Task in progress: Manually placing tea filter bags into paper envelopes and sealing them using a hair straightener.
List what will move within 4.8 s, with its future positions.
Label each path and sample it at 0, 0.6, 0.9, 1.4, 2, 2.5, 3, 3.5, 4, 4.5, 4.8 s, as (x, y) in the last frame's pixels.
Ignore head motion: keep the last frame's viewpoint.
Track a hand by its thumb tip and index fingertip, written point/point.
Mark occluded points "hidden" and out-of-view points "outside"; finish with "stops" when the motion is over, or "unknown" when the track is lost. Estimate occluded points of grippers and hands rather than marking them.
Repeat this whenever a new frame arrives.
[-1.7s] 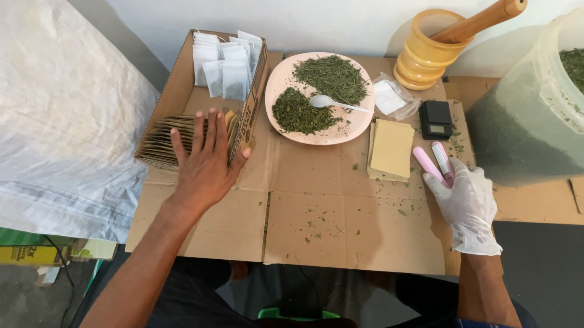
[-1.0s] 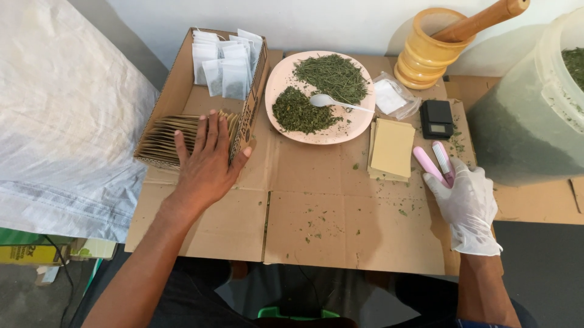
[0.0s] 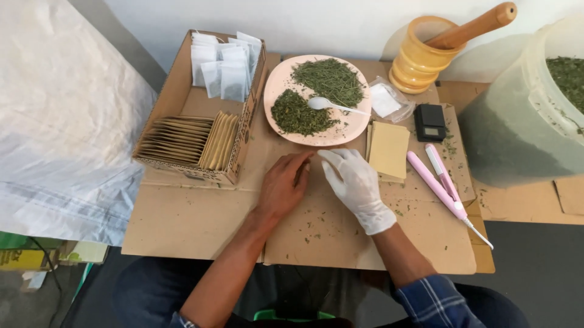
white tea filter bag: (234, 81) (234, 81) (234, 81) (234, 81) (234, 81) (233, 86) (228, 66) (311, 153) (338, 178) (343, 189) (346, 186)
left hand: (306, 168)/(313, 152) (302, 163)/(311, 156) (303, 165)/(311, 158) (285, 160)/(295, 153) (216, 85)/(212, 89) (221, 85)/(221, 88) (222, 73)/(218, 69) (292, 157)/(287, 152) (323, 179)/(306, 128) (317, 178)/(322, 177) (315, 170)/(320, 172)
right hand: (322, 164)/(321, 154) (321, 161)/(320, 158) (322, 160)/(320, 158) (321, 164)/(321, 160) (322, 162)/(321, 160) (322, 160)/(321, 159) (323, 161)/(321, 158) (326, 137)/(332, 104) (336, 160)/(333, 154) (342, 173)/(339, 165) (347, 178)/(344, 171)

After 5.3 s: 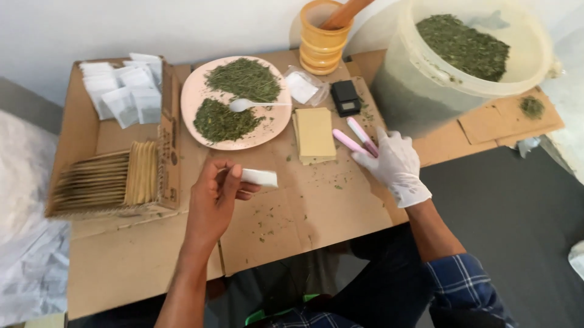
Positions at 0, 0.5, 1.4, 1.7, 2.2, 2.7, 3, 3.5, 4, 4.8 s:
pink hair straightener: (362, 146) (375, 136) (299, 177) (299, 177) (301, 179) (301, 181) (299, 188) (297, 187) (300, 175) (300, 172)
white tea filter bag: (259, 179) (245, 178) (274, 169) (280, 169) (285, 180) (290, 191) (293, 197) (293, 192) (292, 187) hidden
left hand: (235, 170)/(238, 168) (227, 168)/(231, 167) (255, 160)/(258, 166) (264, 160)/(266, 166) (273, 161)/(274, 167) (267, 163)/(269, 170) (265, 170)/(268, 178) (273, 175)/(280, 178) (267, 171)/(278, 165) (283, 177)/(282, 159)
right hand: (354, 158)/(377, 135) (366, 143)/(379, 127) (301, 192)/(295, 163) (301, 190)/(295, 165) (302, 189)/(296, 167) (301, 190)/(292, 168) (299, 200)/(292, 176) (298, 198)/(289, 176) (298, 187)/(295, 164) (300, 182)/(297, 160)

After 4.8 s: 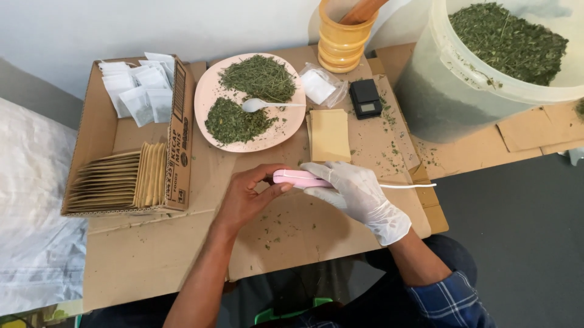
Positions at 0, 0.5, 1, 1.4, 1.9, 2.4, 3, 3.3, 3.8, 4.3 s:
left hand: (289, 186)/(290, 168) (291, 184)/(290, 162) (290, 183)/(289, 164) (287, 183)/(286, 164) (286, 185)/(284, 165) (288, 184)/(287, 166) (288, 186)/(286, 169) (284, 184)/(285, 169) (279, 179)/(280, 168) (278, 178)/(280, 170)

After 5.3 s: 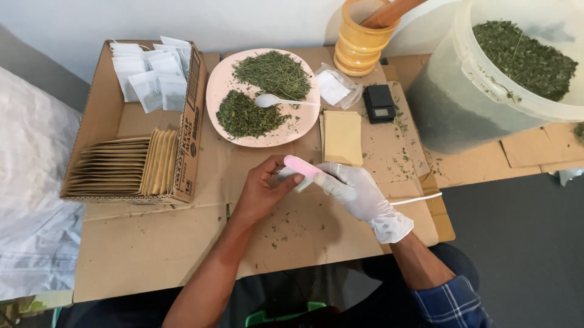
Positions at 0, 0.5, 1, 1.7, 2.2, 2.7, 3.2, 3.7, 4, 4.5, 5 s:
right hand: (312, 170)/(310, 170) (321, 173)/(315, 176) (317, 172)/(313, 184) (316, 169)/(313, 178) (313, 169)/(312, 168) (312, 170)/(310, 172) (312, 170)/(311, 172) (308, 171)/(310, 169) (308, 170)/(314, 159) (308, 172)/(313, 159) (312, 172)/(318, 158)

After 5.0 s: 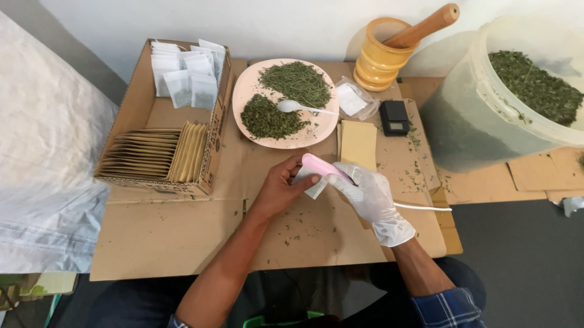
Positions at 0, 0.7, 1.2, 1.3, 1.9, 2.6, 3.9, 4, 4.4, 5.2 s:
pink hair straightener: (331, 173) (356, 176) (409, 163) (410, 165) (410, 166) (418, 178) stops
white tea filter bag: (311, 181) (303, 163) (297, 158) (295, 157) (294, 158) (294, 157) (289, 154) (284, 153) (292, 172) (293, 180)
brown paper envelope: (359, 145) (359, 145) (359, 145) (359, 145) (359, 145) (359, 145) (365, 142) (363, 143) (329, 196) (302, 200)
left hand: (319, 178)/(318, 157) (306, 164)/(300, 135) (300, 159)/(290, 133) (298, 158)/(285, 131) (297, 156)/(282, 129) (297, 157)/(290, 137) (288, 147)/(292, 151) (282, 148)/(286, 152) (291, 163)/(295, 166) (299, 170)/(301, 178)
right hand: (329, 175)/(335, 163) (339, 184)/(349, 163) (399, 173)/(415, 159) (400, 176)/(418, 162) (398, 174)/(419, 159) (354, 174)/(358, 160) (382, 154)/(384, 151) (378, 156)/(378, 150) (350, 177)/(335, 172) (333, 177)/(314, 175)

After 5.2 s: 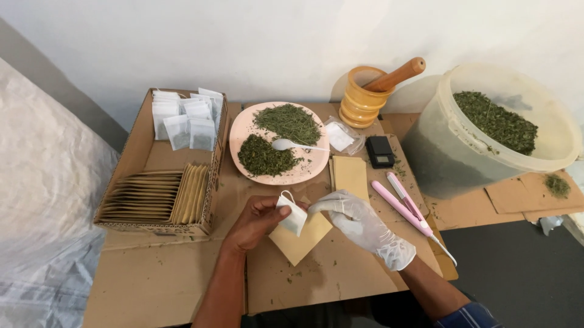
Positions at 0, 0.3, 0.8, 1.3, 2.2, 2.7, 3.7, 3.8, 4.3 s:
white tea filter bag: (291, 215) (292, 208) (294, 209) (294, 208) (298, 197) (298, 200) stops
left hand: (296, 205)/(298, 213) (290, 202)/(294, 205) (295, 205)/(299, 205) (299, 203)/(303, 201) (298, 204)/(297, 200) stops
right hand: (327, 210)/(310, 209) (328, 198)/(314, 192) (293, 208)/(287, 177) (297, 200)/(294, 193) (302, 195)/(299, 184) (298, 201)/(300, 183) (303, 201)/(301, 186) stops

